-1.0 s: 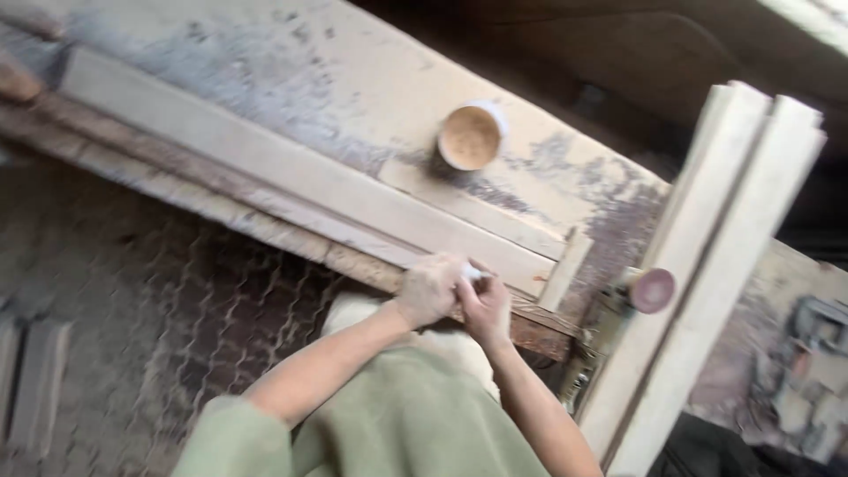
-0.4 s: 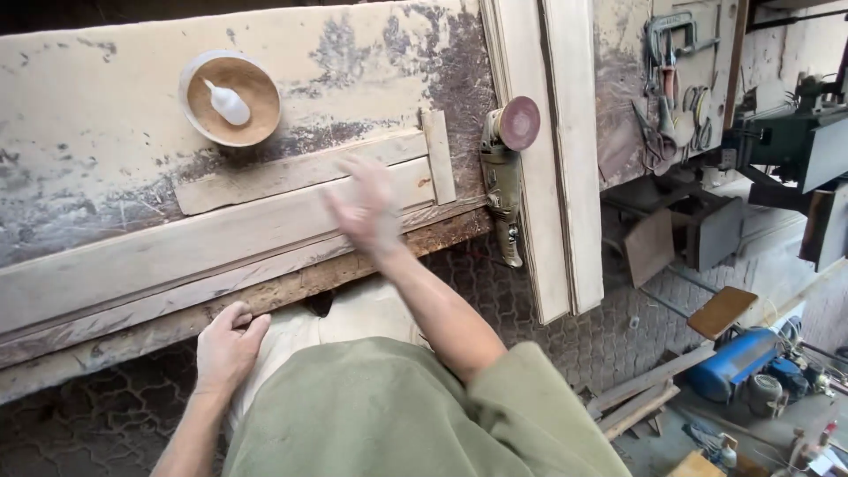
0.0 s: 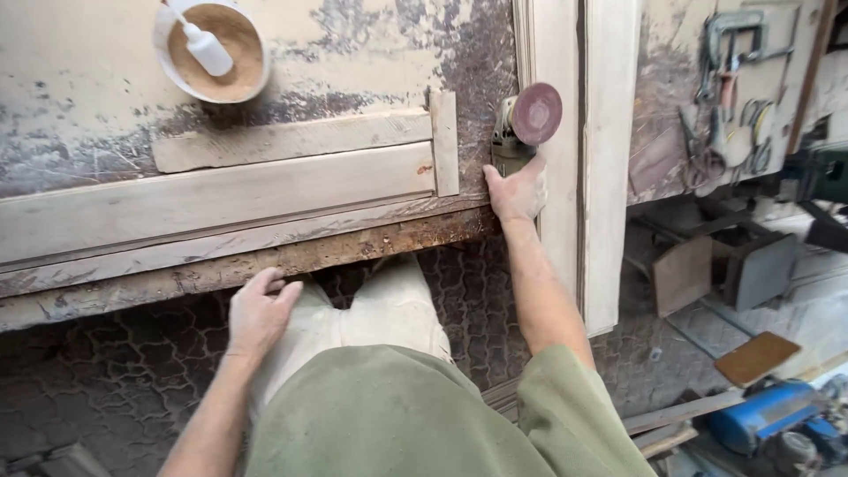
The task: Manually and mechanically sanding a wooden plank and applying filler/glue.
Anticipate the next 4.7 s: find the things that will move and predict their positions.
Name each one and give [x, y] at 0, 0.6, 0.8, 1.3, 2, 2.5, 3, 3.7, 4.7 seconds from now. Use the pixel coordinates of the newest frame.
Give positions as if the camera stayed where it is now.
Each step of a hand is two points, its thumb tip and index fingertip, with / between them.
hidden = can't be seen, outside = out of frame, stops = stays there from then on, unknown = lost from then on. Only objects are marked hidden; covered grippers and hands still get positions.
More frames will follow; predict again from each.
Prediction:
olive-green angle grinder with sanding disc: [517, 156] [339, 249] [315, 282] [356, 251] [415, 227] [421, 219] [164, 249] outside [297, 245]
left hand: [298, 283]/[284, 270] [363, 335]/[350, 331] [354, 371]/[338, 356] [351, 276]/[360, 268] [406, 250]/[405, 251] [422, 239]/[394, 237] [150, 284]/[157, 283] outside [289, 264]/[288, 254]
right hand: [486, 167]/[535, 150] [333, 307]/[335, 251] [317, 321]/[319, 282] [346, 269]/[345, 245] [410, 241]/[408, 219] [411, 231]/[409, 212] [162, 274]/[164, 265] outside [296, 255]/[272, 269]

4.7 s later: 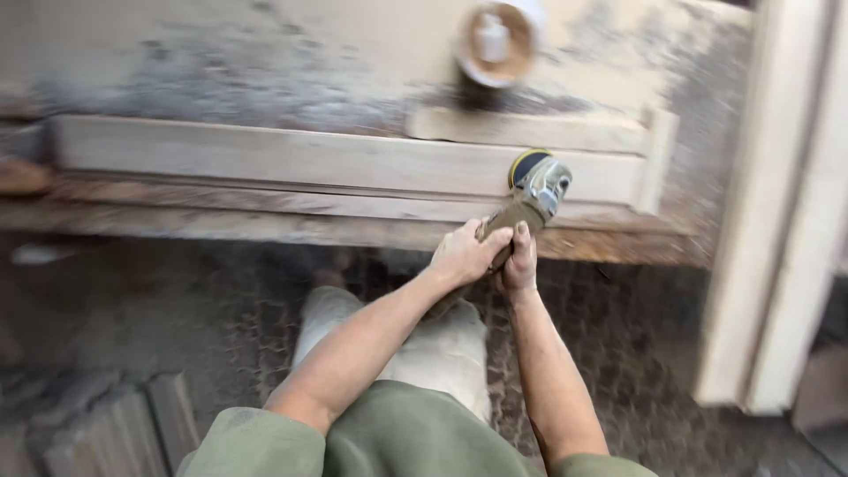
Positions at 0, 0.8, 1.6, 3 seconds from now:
olive-green angle grinder with sanding disc: [518, 216] [82, 216] [594, 225] [242, 251]
left hand: [512, 230]/[486, 228] [68, 239]/[120, 247] [611, 239]/[575, 232] [231, 283]/[252, 282]
right hand: [521, 223]/[493, 232] [47, 232]/[84, 217] [583, 247]/[583, 229] [231, 264]/[244, 247]

